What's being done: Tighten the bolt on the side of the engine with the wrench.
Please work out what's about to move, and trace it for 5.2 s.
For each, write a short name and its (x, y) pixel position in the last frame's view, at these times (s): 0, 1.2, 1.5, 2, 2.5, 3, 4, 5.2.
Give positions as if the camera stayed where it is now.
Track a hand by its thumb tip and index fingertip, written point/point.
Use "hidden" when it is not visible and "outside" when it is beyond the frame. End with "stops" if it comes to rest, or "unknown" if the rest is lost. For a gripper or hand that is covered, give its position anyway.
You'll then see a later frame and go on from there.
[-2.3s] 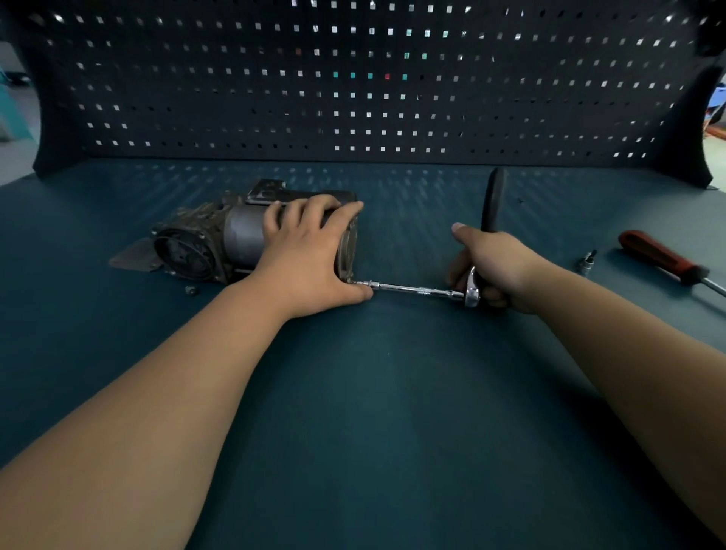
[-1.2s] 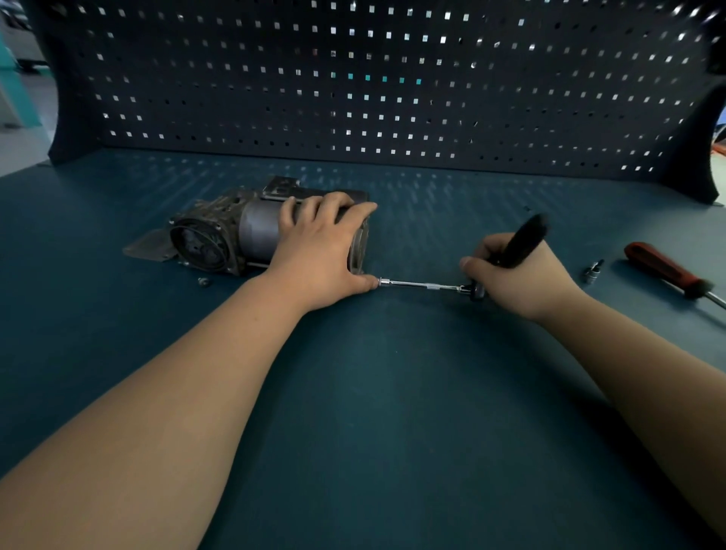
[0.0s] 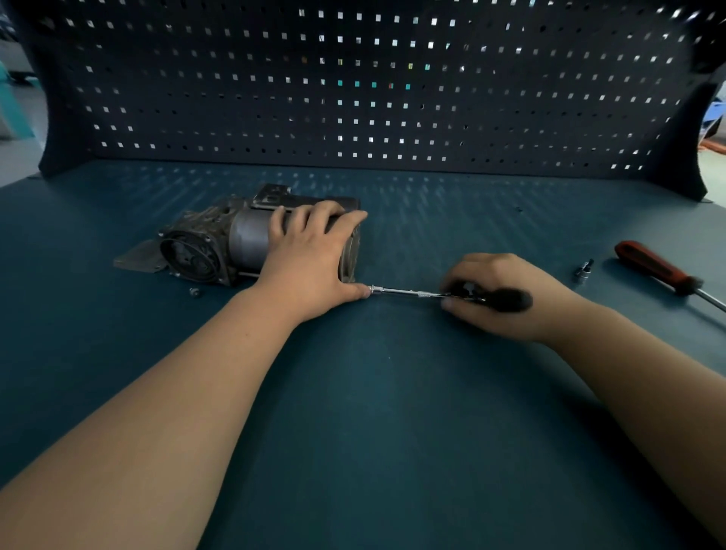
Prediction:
left hand: (373, 286)/(363, 205) (373, 290)/(364, 204) (372, 288)/(363, 204) (372, 293)/(364, 204) (373, 294)/(363, 207) (372, 292)/(362, 207) (353, 253)/(365, 204) (362, 284)/(369, 203)
right hand: (442, 300)/(444, 296) (443, 298)/(436, 290) (441, 297)/(444, 293) (440, 260)/(447, 291) (442, 250)/(445, 298) (444, 289)/(452, 285) (439, 263)/(448, 309) (433, 255)/(435, 304)

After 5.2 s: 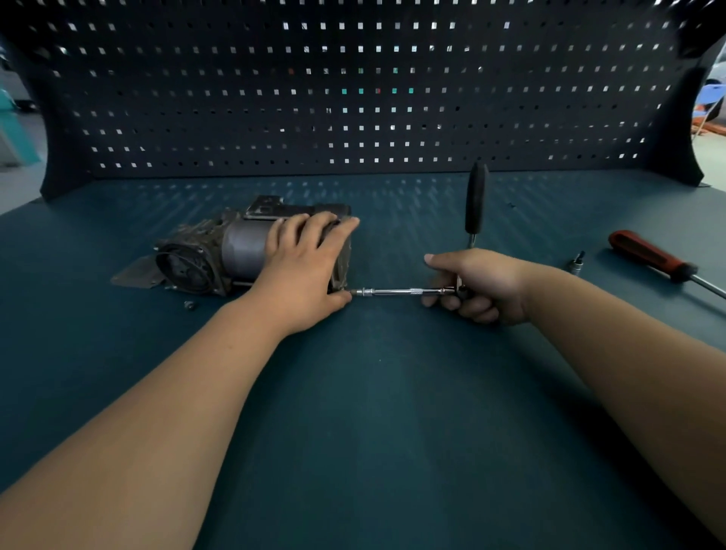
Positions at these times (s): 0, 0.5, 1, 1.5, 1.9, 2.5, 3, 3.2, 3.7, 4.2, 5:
ratchet wrench with black handle and extension: (463, 278) (455, 295) (457, 291) (494, 261) (482, 255) (485, 261) (485, 272) (484, 271) (480, 263) (477, 212) (480, 243)
left hand: (353, 288)/(354, 207) (325, 292)/(318, 202) (332, 295)/(315, 208) (348, 256)/(309, 234) (314, 219)/(319, 228) (314, 224)/(319, 231) (318, 224)/(321, 228) (318, 225)/(320, 229) (322, 222)/(324, 226) (332, 215)/(329, 220) (335, 213)/(332, 223)
right hand: (421, 255)/(426, 304) (432, 295)/(432, 300) (420, 289)/(433, 310) (470, 267)/(473, 277) (446, 257)/(443, 267) (452, 259)/(448, 267) (457, 250)/(448, 246) (457, 248)/(450, 244) (460, 239)/(450, 230) (449, 192)/(436, 222) (441, 228)/(440, 222)

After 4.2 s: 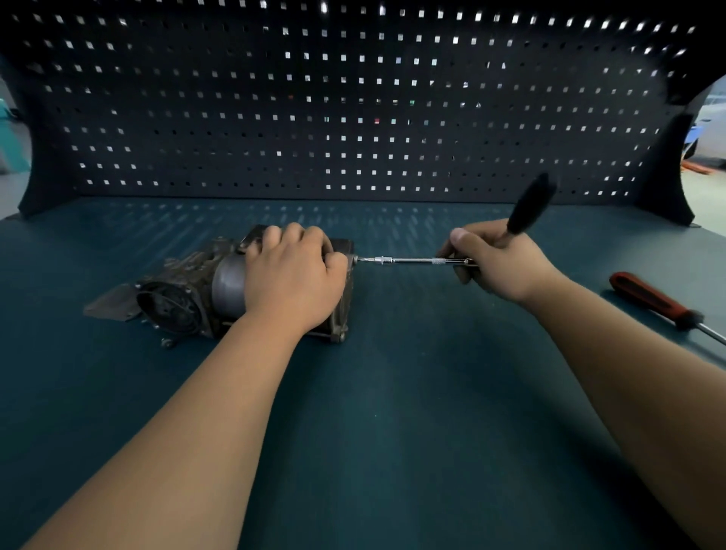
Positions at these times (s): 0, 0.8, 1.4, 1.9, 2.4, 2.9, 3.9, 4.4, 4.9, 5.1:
ratchet wrench with black handle and extension: (481, 254) (485, 287) (489, 272) (487, 272) (474, 285) (487, 272) (486, 263) (479, 275) (481, 286) (515, 263)
gray metal engine unit: (238, 288) (242, 287) (239, 287) (237, 295) (236, 287) (237, 287) (242, 289) (243, 289) (244, 289) (267, 302)
left hand: (329, 251)/(325, 254) (332, 248)/(328, 257) (327, 248)/(342, 234) (312, 233)/(328, 240) (309, 235)/(320, 249) (318, 246)/(336, 254) (397, 271)/(393, 255) (361, 304)/(335, 254) (363, 324)/(335, 250) (395, 333)/(360, 261)
right hand: (453, 231)/(438, 261) (444, 270)/(442, 261) (446, 264)/(439, 296) (450, 258)/(448, 294) (445, 281)/(439, 282) (445, 254)/(431, 290) (440, 254)/(437, 282) (441, 267)/(445, 278) (451, 277)/(442, 270) (478, 261)/(475, 249)

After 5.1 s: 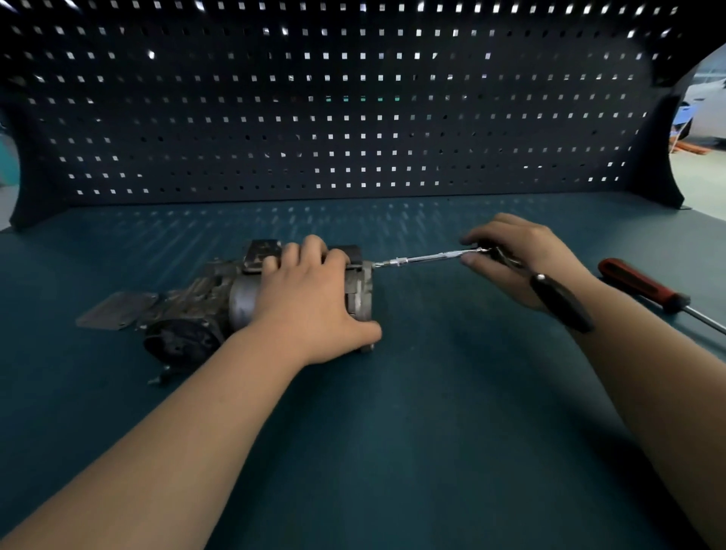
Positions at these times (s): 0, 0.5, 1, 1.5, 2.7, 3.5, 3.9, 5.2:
ratchet wrench with black handle and extension: (499, 255) (508, 256) (501, 303) (513, 247) (510, 244) (503, 279) (506, 266) (506, 257)
left hand: (382, 330)/(346, 260) (408, 292)/(400, 251) (407, 294)/(401, 258) (398, 293)/(395, 247) (386, 299)/(366, 262) (388, 297)/(369, 259) stops
right hand: (462, 255)/(460, 243) (469, 251)/(474, 281) (466, 285)/(481, 291) (467, 241)/(469, 260) (462, 259)/(470, 275) (478, 269)/(471, 265) (460, 256)/(468, 295) (460, 253)/(473, 286)

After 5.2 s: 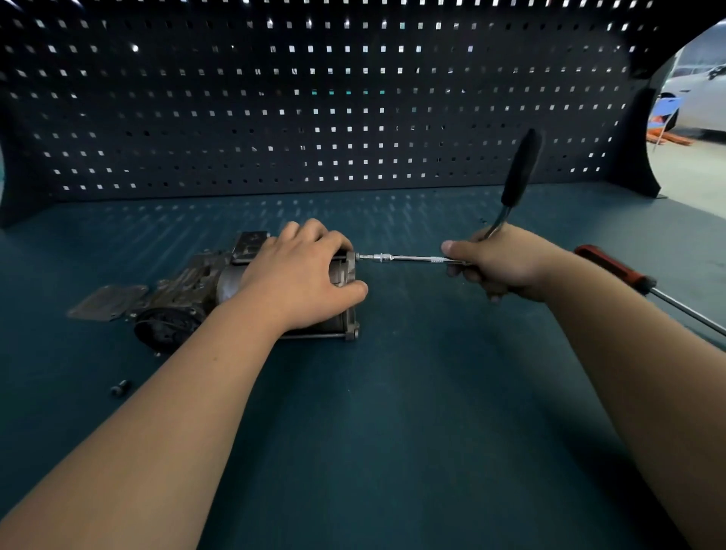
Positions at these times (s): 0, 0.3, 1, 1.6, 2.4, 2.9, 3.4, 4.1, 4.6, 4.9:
right hand: (439, 241)/(452, 272) (449, 205)/(455, 252) (470, 245)/(462, 237) (472, 224)/(461, 255) (476, 244)/(474, 227) (482, 213)/(477, 256) (468, 264)/(460, 239) (479, 222)/(470, 258) (468, 251)/(460, 242) (477, 271)/(464, 240)

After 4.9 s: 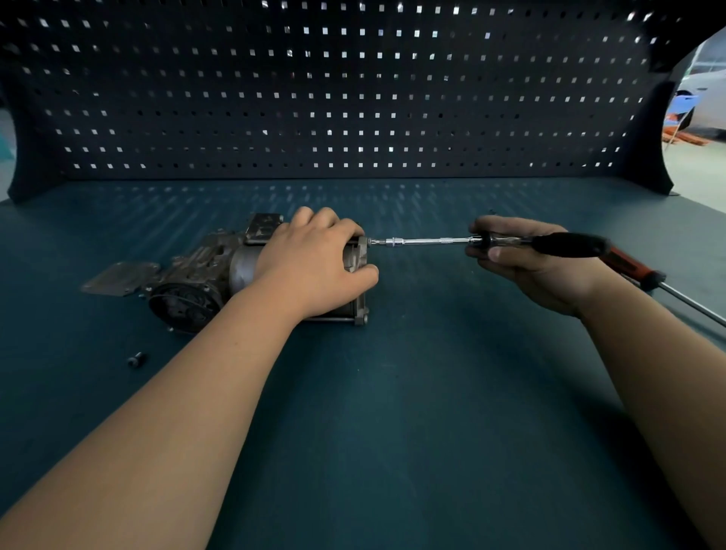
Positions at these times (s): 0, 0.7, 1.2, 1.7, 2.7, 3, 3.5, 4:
ratchet wrench with black handle and extension: (499, 240) (498, 233) (497, 232) (501, 223) (505, 230) (501, 223) (495, 246) (501, 224)
left hand: (375, 262)/(365, 226) (346, 218)/(366, 218) (320, 231)/(318, 231) stops
right hand: (487, 260)/(476, 227) (490, 204)/(481, 243) (483, 240)/(475, 218) (493, 229)/(489, 231) (489, 245)/(482, 215) (487, 226)/(487, 237) (481, 225)/(472, 254) (489, 241)/(482, 204)

